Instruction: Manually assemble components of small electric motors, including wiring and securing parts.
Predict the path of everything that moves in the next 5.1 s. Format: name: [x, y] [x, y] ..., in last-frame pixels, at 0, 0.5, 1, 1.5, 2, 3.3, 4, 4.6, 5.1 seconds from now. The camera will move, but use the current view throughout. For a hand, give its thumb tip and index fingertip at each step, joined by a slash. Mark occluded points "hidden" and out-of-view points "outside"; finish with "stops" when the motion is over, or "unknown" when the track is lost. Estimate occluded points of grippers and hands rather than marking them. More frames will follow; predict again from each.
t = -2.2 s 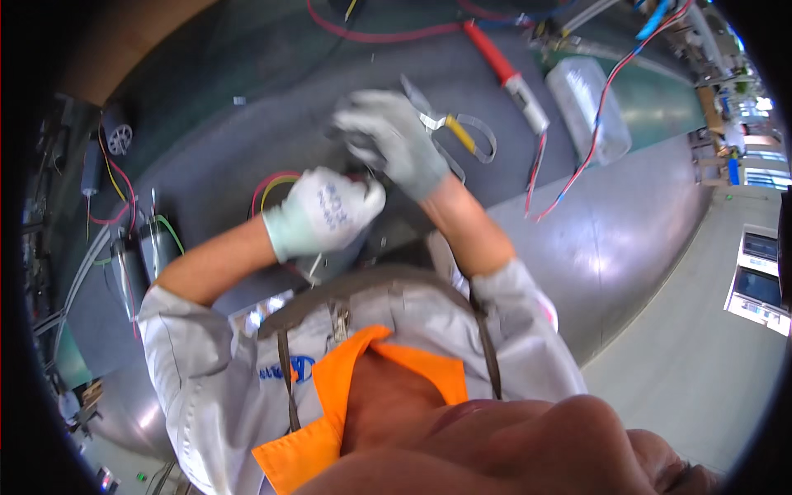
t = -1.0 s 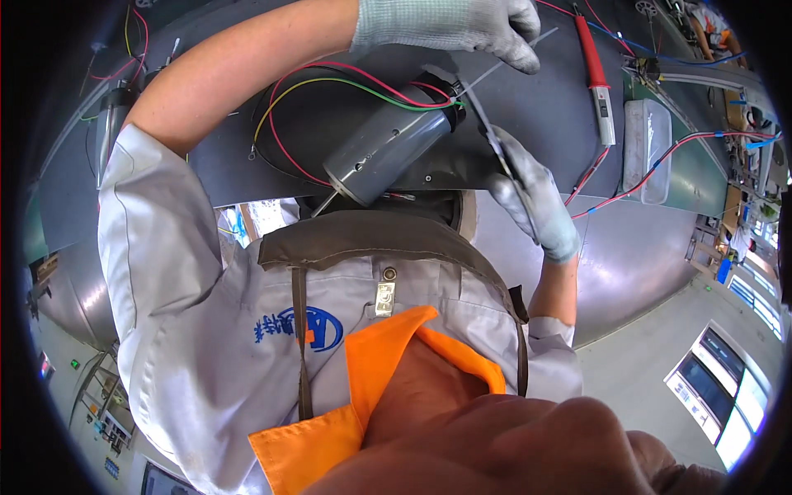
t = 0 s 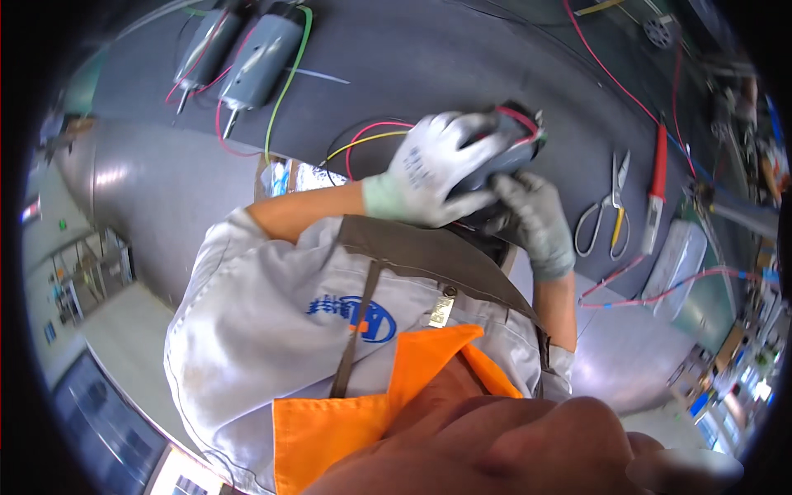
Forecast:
grey cylindrical motor with wires: [495, 155] outside outside stops
red and grey test probe: [657, 189] [657, 189] [657, 189] [657, 189] [657, 189] [636, 143] outside [666, 171] [666, 171]
blue test cable with black clip: hidden hidden [681, 135] [534, 116] [550, 97] [486, 70] [499, 68] [484, 69] hidden
left hand: [488, 183]/[507, 124] outside [481, 97]/[486, 116] [493, 51]/[503, 65] [525, 47]/[539, 53] [461, 25]/[493, 29] [464, 36]/[488, 35] [480, 21]/[495, 39] [355, 82]/[345, 44]
right hand: [500, 170]/[491, 177] [580, 130]/[581, 112] [656, 126]/[649, 127] [543, 140]/[539, 113] [569, 106]/[561, 59] [634, 181]/[651, 170] [564, 31]/[566, 13] [560, 137]/[582, 92] [540, 72]/[547, 63]

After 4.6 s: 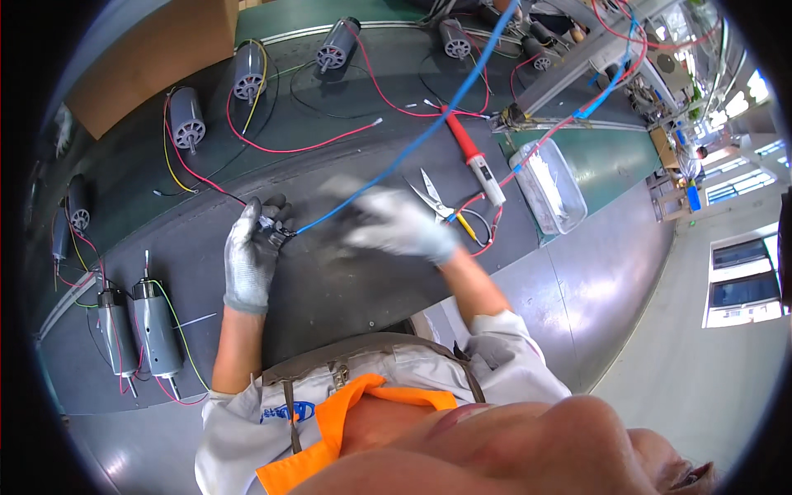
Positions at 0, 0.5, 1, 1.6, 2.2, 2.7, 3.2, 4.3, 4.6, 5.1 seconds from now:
grey cylindrical motor with wires: [249, 71] hidden hidden [286, 127] [299, 265] [299, 292] [278, 268] [299, 292] [299, 291] [292, 299]
white zip tie: hidden hidden hidden hidden hidden hidden hidden hidden [505, 184] [427, 200]
left hand: [250, 203]/[269, 205] [223, 303]/[197, 283] [197, 317]/[181, 287] [284, 273]/[279, 250] [268, 266]/[246, 249] [257, 244]/[268, 254] [261, 220]/[253, 224] [279, 247]/[275, 242] [283, 249]/[266, 268] [274, 241]/[271, 281]
right hand: [352, 235]/[337, 191] [307, 204]/[309, 187] [240, 97]/[234, 80] [310, 166]/[316, 119] [335, 236]/[325, 194] [294, 294]/[256, 291] [348, 344]/[319, 322] [558, 147]/[559, 143] [527, 152]/[520, 141] [318, 271]/[309, 261]

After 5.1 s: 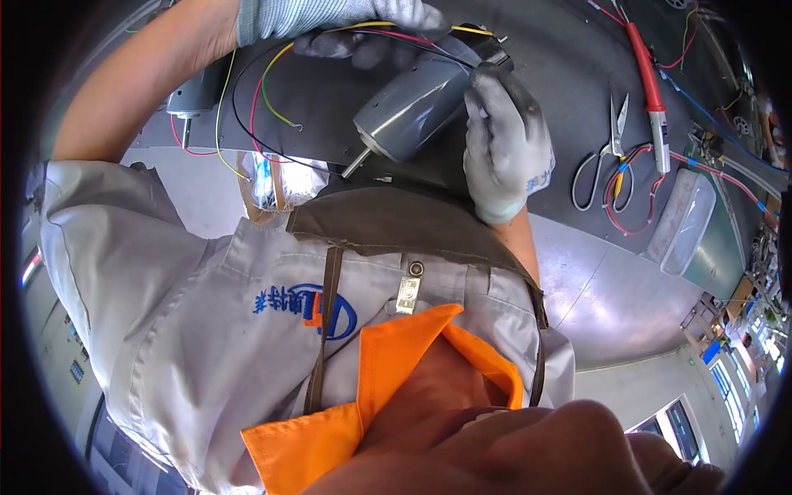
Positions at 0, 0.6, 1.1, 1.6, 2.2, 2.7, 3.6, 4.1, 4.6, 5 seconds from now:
grey cylindrical motor with wires: [421, 103] [427, 113] [438, 126] [458, 133] [442, 141] [439, 129] [443, 133] [443, 133] [443, 133] [464, 63]
scissors with yellow handle wrap: [613, 151] [613, 151] [613, 151] [613, 151] [613, 151] [613, 151] [567, 182] [547, 139] [596, 150] [601, 160]
white zip tie: [631, 140] [510, 53] [521, 74] [529, 83] [522, 74] [515, 66] [542, 71] [541, 72] hidden hidden
left hand: [454, 20]/[406, 62] [468, 43]/[469, 42] [508, 59]/[513, 54] [483, 72]/[506, 48] [484, 92]/[498, 82] [452, 101]/[477, 82] [551, 36]/[562, 46] [561, 21]/[572, 46] [212, 181]/[288, 122] [454, 74]/[453, 17]
right hand: [471, 95]/[477, 76] [533, 41]/[532, 20] [526, 62]/[515, 43] [556, 84]/[550, 78] [551, 59]/[535, 27] [547, 3]/[528, 2] [550, 227]/[575, 197] [535, 182]/[555, 138] [579, 164]/[611, 143] [469, 82]/[467, 82]

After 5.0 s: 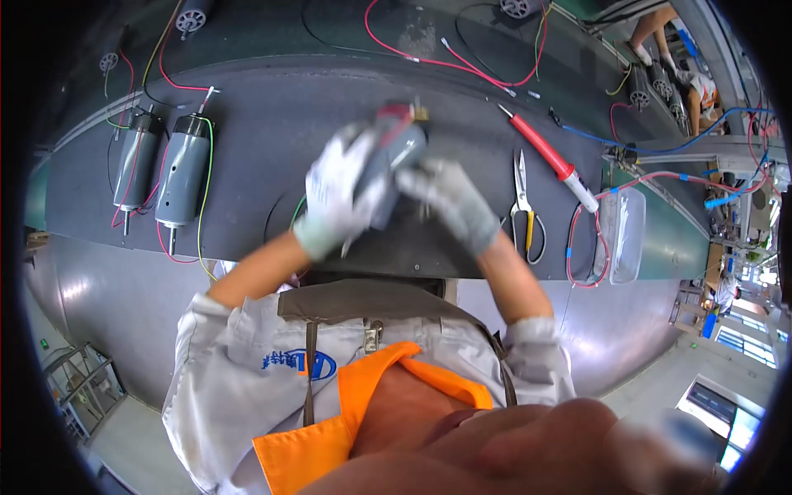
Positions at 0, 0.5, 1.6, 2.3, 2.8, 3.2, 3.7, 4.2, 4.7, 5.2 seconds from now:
grey cylindrical motor with wires: [394, 161] [399, 12] stops
red and grey test probe: [557, 163] [557, 163] [557, 163] [557, 163] [547, 153] [487, 63] [457, 68] [494, 81] [576, 161] [576, 161]
blue test cable with black clip: [556, 119] [556, 119] [481, 171] [454, 165] [440, 172] [421, 171] [431, 180] [424, 162] [407, 159] hidden
left hand: [385, 175]/[376, 129] [402, 22]/[404, 28] [444, 122]/[454, 137] [433, 140]/[446, 137] [421, 133]/[436, 143] [400, 134]/[424, 144] [405, 138]/[430, 149] [402, 131]/[415, 133] [414, 96]/[420, 114] outside
right hand: [397, 179]/[397, 178] [544, 129]/[548, 118] [490, 199]/[490, 182] [464, 180]/[467, 167] [561, 179]/[570, 157] [523, 86]/[510, 75] [488, 81]/[482, 64] [510, 92]/[518, 83] [481, 246]/[457, 220] [447, 187]/[442, 163]

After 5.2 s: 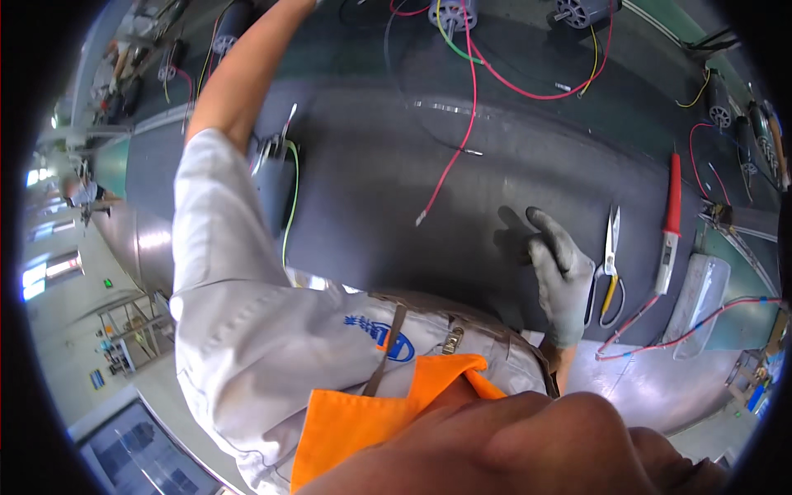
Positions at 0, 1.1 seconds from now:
left hand: outside [339, 317]/[328, 183]
right hand: [535, 246]/[535, 217] [340, 188]/[327, 151]

